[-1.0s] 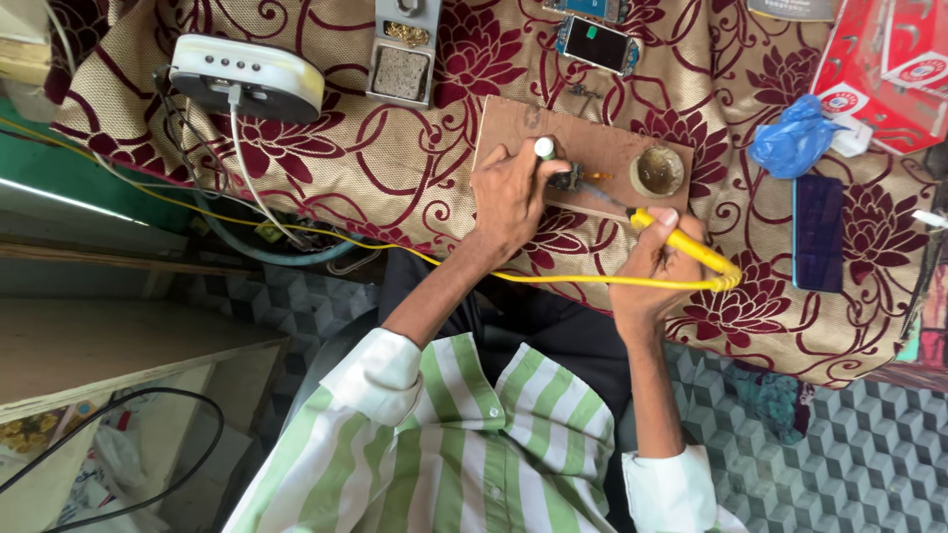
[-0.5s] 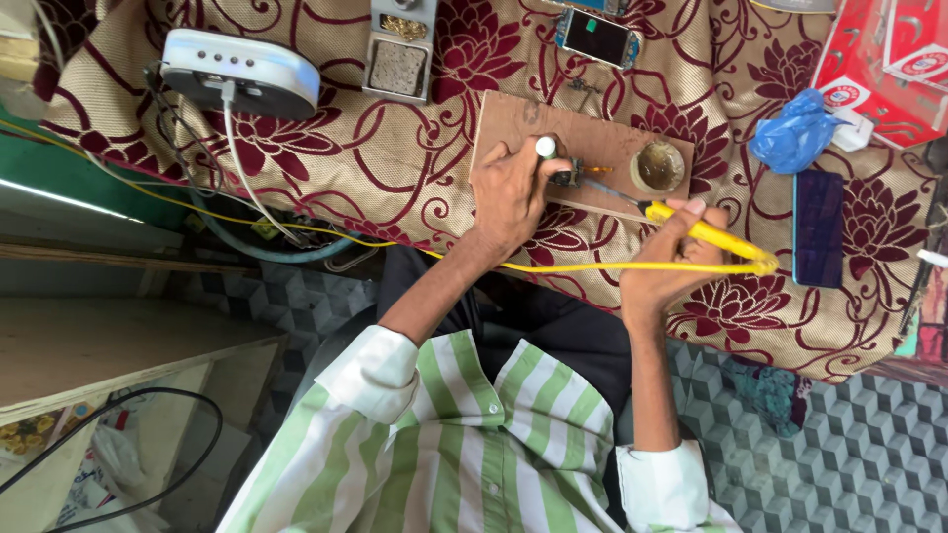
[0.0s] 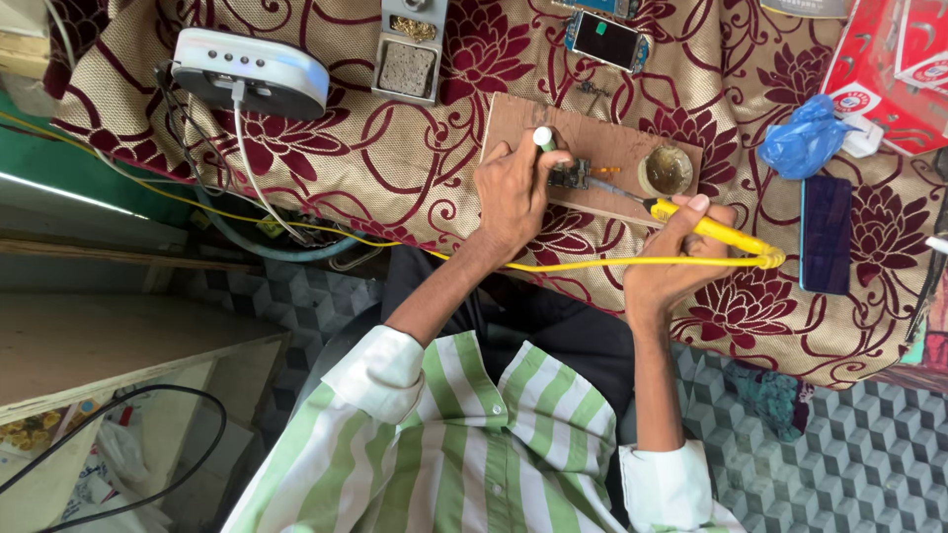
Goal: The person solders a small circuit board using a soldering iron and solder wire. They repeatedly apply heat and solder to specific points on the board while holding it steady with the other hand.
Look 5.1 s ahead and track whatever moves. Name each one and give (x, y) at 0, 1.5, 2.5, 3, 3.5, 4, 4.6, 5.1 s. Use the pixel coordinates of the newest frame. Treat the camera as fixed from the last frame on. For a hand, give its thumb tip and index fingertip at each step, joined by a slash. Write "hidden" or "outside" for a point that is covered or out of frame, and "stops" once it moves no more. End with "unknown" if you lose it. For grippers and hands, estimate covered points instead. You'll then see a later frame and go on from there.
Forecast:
yellow soldering iron: (690, 222) (688, 219) (693, 215) (687, 211) (679, 193) (677, 210) (667, 216) (677, 220)
green and white screwdriver: (547, 144) (539, 147) (516, 188) (555, 159) (548, 189) (551, 185) (528, 161) (525, 146)
left hand: (565, 156)/(549, 154) (551, 149)/(544, 151) (496, 185)/(520, 172) (552, 166)/(554, 156) (548, 188)/(546, 181) (524, 179)/(556, 163) (480, 185)/(532, 164) (473, 187)/(496, 173)
right hand: (695, 206)/(676, 210) (692, 194)/(679, 203) (687, 193)/(681, 205) (685, 191)/(678, 203) (677, 168)/(667, 190) (675, 191)/(669, 198) (666, 200)/(660, 206) (675, 197)/(669, 206)

